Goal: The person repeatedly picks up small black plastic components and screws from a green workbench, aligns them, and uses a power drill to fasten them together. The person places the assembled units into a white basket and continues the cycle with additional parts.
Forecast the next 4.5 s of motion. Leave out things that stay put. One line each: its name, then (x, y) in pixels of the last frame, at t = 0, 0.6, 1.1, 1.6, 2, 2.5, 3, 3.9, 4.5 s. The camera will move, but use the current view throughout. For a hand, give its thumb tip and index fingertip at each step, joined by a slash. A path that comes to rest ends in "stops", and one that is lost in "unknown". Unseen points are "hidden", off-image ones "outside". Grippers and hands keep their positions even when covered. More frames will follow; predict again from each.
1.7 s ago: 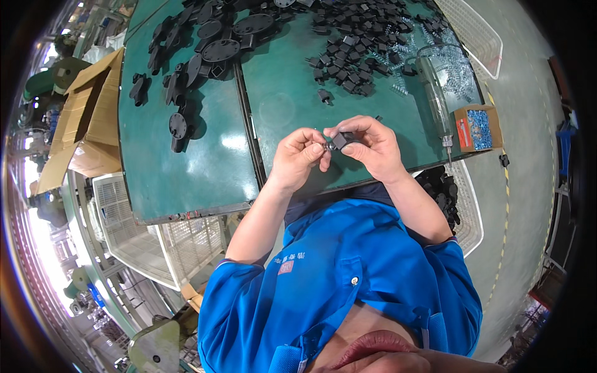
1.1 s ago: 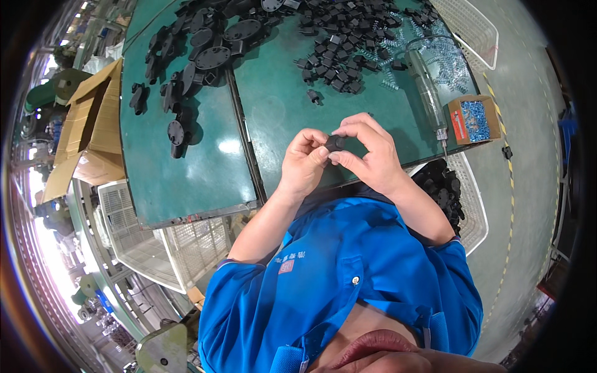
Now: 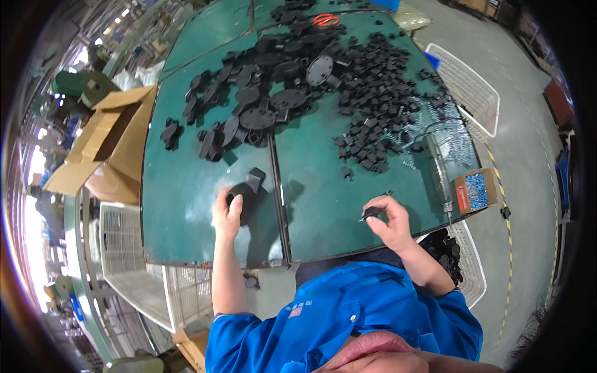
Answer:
small black plastic block: (372, 213) (391, 185) (388, 203) (384, 206) (391, 213) (391, 213) (376, 211) (381, 209) (385, 209)
small metal coil spring: (362, 218) (381, 191) (376, 204) hidden hidden hidden hidden hidden hidden
black oval plastic housing: (244, 191) (329, 203) (351, 221) (367, 232) (366, 228) (369, 234) (349, 212) stops
corded electric screwdriver: (439, 173) (439, 173) (439, 173) (439, 173) (439, 173) (439, 173) (439, 173) (477, 186) (455, 181)
small blue screw: hidden hidden hidden hidden hidden hidden hidden (412, 210) (389, 200)
left hand: (243, 197)/(238, 187) (331, 210)/(320, 186) (356, 206)/(361, 190) (362, 211)/(371, 195) (376, 217)/(380, 201) (383, 221)/(386, 206) (371, 219)/(371, 202) (376, 220)/(379, 202) (379, 220)/(381, 205)
right hand: (368, 219)/(370, 211) (386, 190)/(387, 181) (382, 210)/(389, 198) (382, 213)/(389, 200) (393, 224)/(395, 209) (386, 223)/(394, 209) (384, 214)/(394, 206) (440, 202)/(455, 167) (415, 192)/(438, 157)

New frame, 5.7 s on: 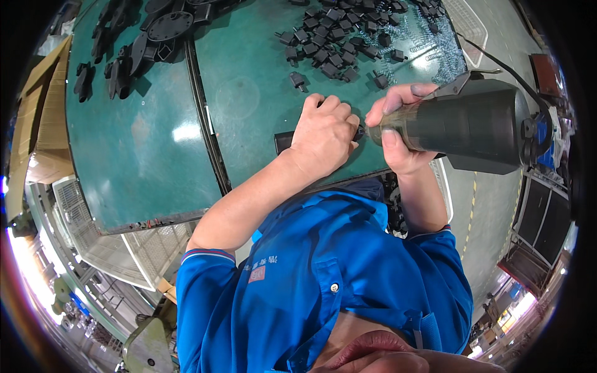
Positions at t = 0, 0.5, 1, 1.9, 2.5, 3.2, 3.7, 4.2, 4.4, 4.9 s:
small black plastic block: (358, 132) (353, 129) (380, 131) hidden hidden hidden hidden hidden hidden hidden
black oval plastic housing: (310, 139) (308, 136) (356, 167) hidden hidden hidden hidden hidden hidden hidden
corded electric screwdriver: (452, 124) (449, 95) (417, 75) (423, 86) (423, 86) (423, 96) (423, 95) (431, 99) stops
small blue screw: hidden hidden hidden hidden (465, 127) (419, 163) (427, 162) hidden hidden hidden
small black plastic block: (381, 80) (381, 80) (381, 80) (381, 83) (368, 95) (352, 109) (352, 109) (354, 108) (355, 107) (372, 141)
small metal coil spring: hidden hidden hidden hidden (379, 112) hidden hidden (322, 125) (317, 130) (343, 137)
left hand: (350, 143)/(349, 128) (345, 141)/(346, 124) (356, 111)/(381, 133) (372, 90)/(379, 83) (375, 110)/(380, 104) (413, 131)/(423, 129) (417, 135)/(424, 133) (319, 130)/(319, 118) (305, 133)/(308, 123) (328, 136)/(332, 129)
right hand: (367, 132)/(402, 84) (381, 117)/(420, 73) (411, 93)/(436, 70) (461, 123)/(465, 119) (464, 135)/(465, 129) (416, 167)/(416, 162) (427, 166)/(431, 165) (348, 111)/(352, 97) (347, 116)/(347, 98) (365, 147)/(366, 129)

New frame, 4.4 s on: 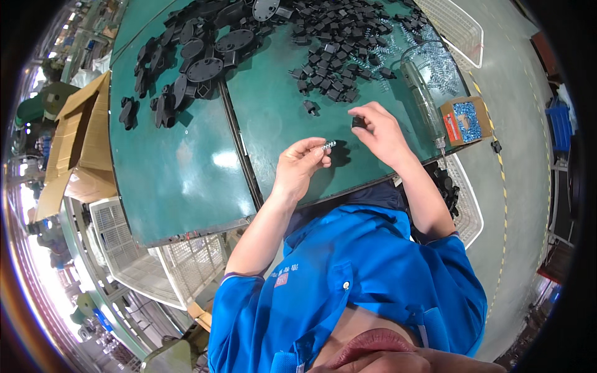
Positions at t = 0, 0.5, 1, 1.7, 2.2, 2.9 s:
small black plastic block: (358, 122) (369, 144) (380, 148) (363, 153) (338, 151) (387, 150)
small metal coil spring: (329, 145) (350, 148) (361, 149) (341, 152) (326, 154) (374, 153)
black oval plastic housing: (205, 69) (205, 69) (205, 69) (205, 69) (205, 69) (218, 104)
left hand: (319, 149)/(322, 141) (337, 148)/(340, 142) (353, 149)/(354, 143) (348, 150)/(355, 154) (321, 141)/(334, 159) (219, 116)/(196, 104)
right hand: (353, 132)/(351, 116) (367, 151)/(364, 135) (377, 153)/(377, 137) (357, 168)/(370, 137) (337, 159)/(338, 142) (379, 157)/(384, 144)

